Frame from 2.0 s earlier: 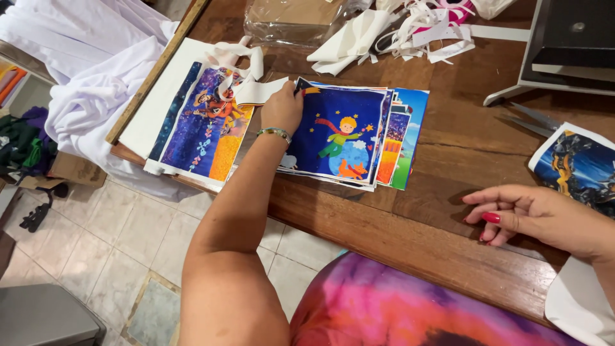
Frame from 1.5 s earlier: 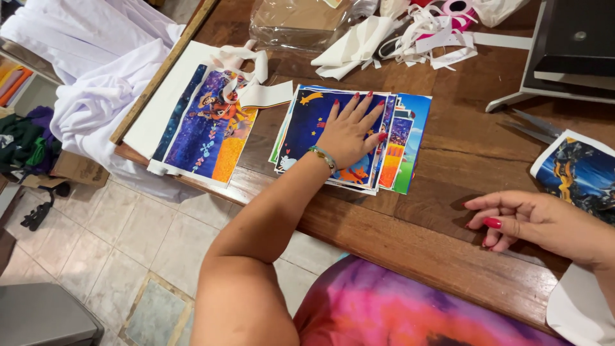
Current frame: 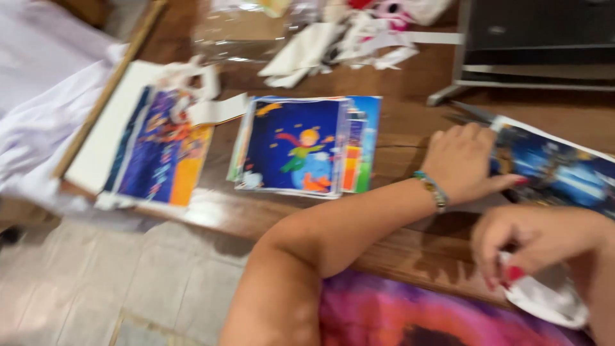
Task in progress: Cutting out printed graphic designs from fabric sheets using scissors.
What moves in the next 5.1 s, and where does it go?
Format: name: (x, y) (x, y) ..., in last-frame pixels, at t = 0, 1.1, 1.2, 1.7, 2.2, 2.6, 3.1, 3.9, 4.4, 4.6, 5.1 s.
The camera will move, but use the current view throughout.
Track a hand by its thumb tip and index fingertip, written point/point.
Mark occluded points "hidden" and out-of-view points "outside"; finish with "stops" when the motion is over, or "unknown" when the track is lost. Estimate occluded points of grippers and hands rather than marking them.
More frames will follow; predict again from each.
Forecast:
dark Transformers fabric print: (559, 175) (506, 213) (507, 218) (484, 226) (463, 216) (473, 197) (467, 179) (461, 173) (487, 161) (479, 191) (509, 232)
gold-handled scissors: (478, 114) (522, 128) (524, 131) (578, 123) outside (573, 320) outside outside outside outside outside
left hand: (525, 180)/(486, 146) (472, 176)/(472, 162) (476, 191)/(479, 177) (463, 192)/(488, 182) (449, 179)/(475, 162) (443, 161)/(451, 142) (435, 138)/(434, 144) (421, 158)/(420, 151) (434, 194)/(441, 183) (452, 194)/(451, 190) (488, 182)/(503, 141)
right hand: (511, 271)/(497, 290) (530, 141)/(524, 120) (531, 146)/(533, 121) (587, 155)/(571, 139) outside (536, 316)/(577, 306) outside outside outside outside outside

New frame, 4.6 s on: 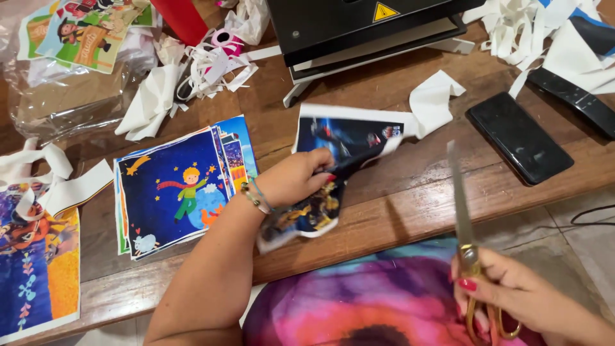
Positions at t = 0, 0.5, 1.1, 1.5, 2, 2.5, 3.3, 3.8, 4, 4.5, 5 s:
dark Transformers fabric print: (332, 165) (368, 188) (324, 198) (318, 202) (327, 199) (346, 186) (348, 185) (341, 176) (342, 184) (338, 177) (338, 174)
gold-handled scissors: (468, 254) (514, 227) (490, 233) (498, 233) (517, 234) (553, 242) (503, 258) (544, 284) (526, 263) (505, 230) (510, 226)
left hand: (329, 176)/(327, 173) (351, 155)/(345, 119) (254, 139)/(257, 126) (405, 200)/(376, 169) (395, 190)/(399, 187) (388, 176)/(388, 137) (341, 253)/(367, 223) (346, 243)/(375, 222) (357, 269)/(382, 237) (395, 256)/(416, 213) (386, 255)/(412, 217)
right hand: (463, 284)/(450, 280) (508, 258)/(484, 231) (503, 270)/(472, 230) (507, 273)/(480, 231) (525, 267)/(503, 229) (563, 311)/(539, 245) (556, 321)/(487, 261) outside/(558, 305) (573, 318)/(541, 276) (535, 275)/(519, 250) (539, 269)/(526, 245)

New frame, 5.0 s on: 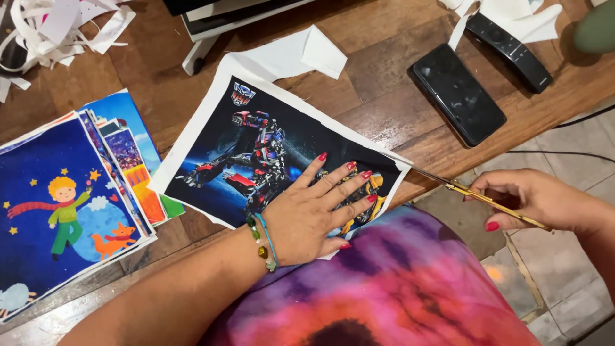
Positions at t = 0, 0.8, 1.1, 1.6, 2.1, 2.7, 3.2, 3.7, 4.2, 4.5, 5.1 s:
gold-handled scissors: (457, 187) (456, 184) (456, 186) (447, 186) (448, 187) (439, 189) (439, 189) (443, 186) (432, 183) (433, 181) (430, 177)
left hand: (348, 245)/(371, 201) (349, 247)/(372, 201) (350, 247)/(372, 203) (349, 250)/(375, 205) (341, 230)/(323, 155) (342, 229)/(318, 155) (342, 229)/(318, 155) (342, 229)/(317, 154) (343, 230)/(315, 154) (343, 230)/(315, 155) (343, 232)/(309, 152)
right hand: (484, 227)/(472, 204) (482, 225)/(477, 204) (481, 228)/(474, 208) (470, 228)/(466, 206) (471, 229)/(469, 212) (466, 231)/(453, 214) (461, 226)/(450, 213) (467, 225)/(460, 213) (454, 224)/(453, 214) (456, 225)/(454, 210) (451, 222)/(447, 204)

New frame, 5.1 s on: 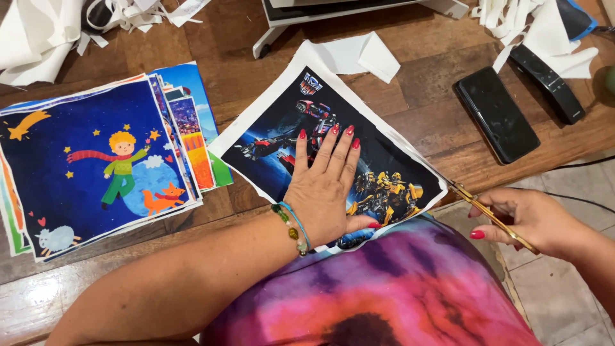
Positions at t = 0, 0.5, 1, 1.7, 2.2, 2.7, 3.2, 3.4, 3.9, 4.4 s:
gold-handled scissors: (458, 189) (458, 186) (454, 185) (449, 181) (443, 177) (439, 173) (437, 171) (436, 169) (433, 165) (431, 164)
right hand: (476, 234)/(472, 218) (470, 232)/(472, 208) (464, 230)/(474, 209) (460, 225)/(469, 207) (456, 221)/(462, 202) (451, 215)/(459, 200) (446, 215)/(459, 199) (445, 214)/(461, 196) (445, 210)/(455, 193) (442, 208)/(453, 190)

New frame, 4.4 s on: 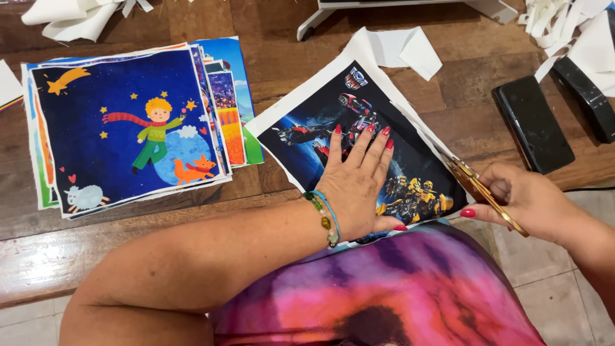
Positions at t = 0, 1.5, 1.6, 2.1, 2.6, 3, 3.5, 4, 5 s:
gold-handled scissors: (459, 168) (450, 161) (449, 160) (447, 156) (445, 150) (444, 145) (443, 142) (440, 137) (426, 125)
left hand: (404, 228)/(391, 146) (388, 181)/(354, 104) (389, 180)/(355, 105) (391, 183)/(356, 106) (391, 186)/(356, 108) (391, 188)/(356, 110) stops
right hand: (466, 214)/(479, 197) (457, 205)/(477, 193) (456, 203)/(473, 190) (451, 197)/(472, 188) (449, 193)/(472, 182) (448, 189)/(467, 173) (447, 185)/(466, 171) (447, 180)/(465, 165) (431, 168)/(453, 153)

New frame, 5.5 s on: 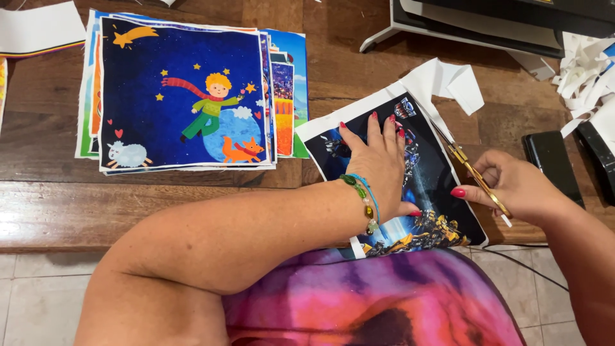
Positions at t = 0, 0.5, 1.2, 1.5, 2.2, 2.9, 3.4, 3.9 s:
gold-handled scissors: (456, 152) (454, 147) (453, 145) (450, 142) (448, 140) (444, 134) (441, 126) (437, 122)
right hand: (455, 192)/(477, 182) (453, 188)/(476, 176) (452, 184)/(472, 176) (451, 179)/(469, 168) (450, 174)/(466, 167) (446, 171)/(463, 162) (442, 163)/(461, 153) (440, 157)/(457, 150)

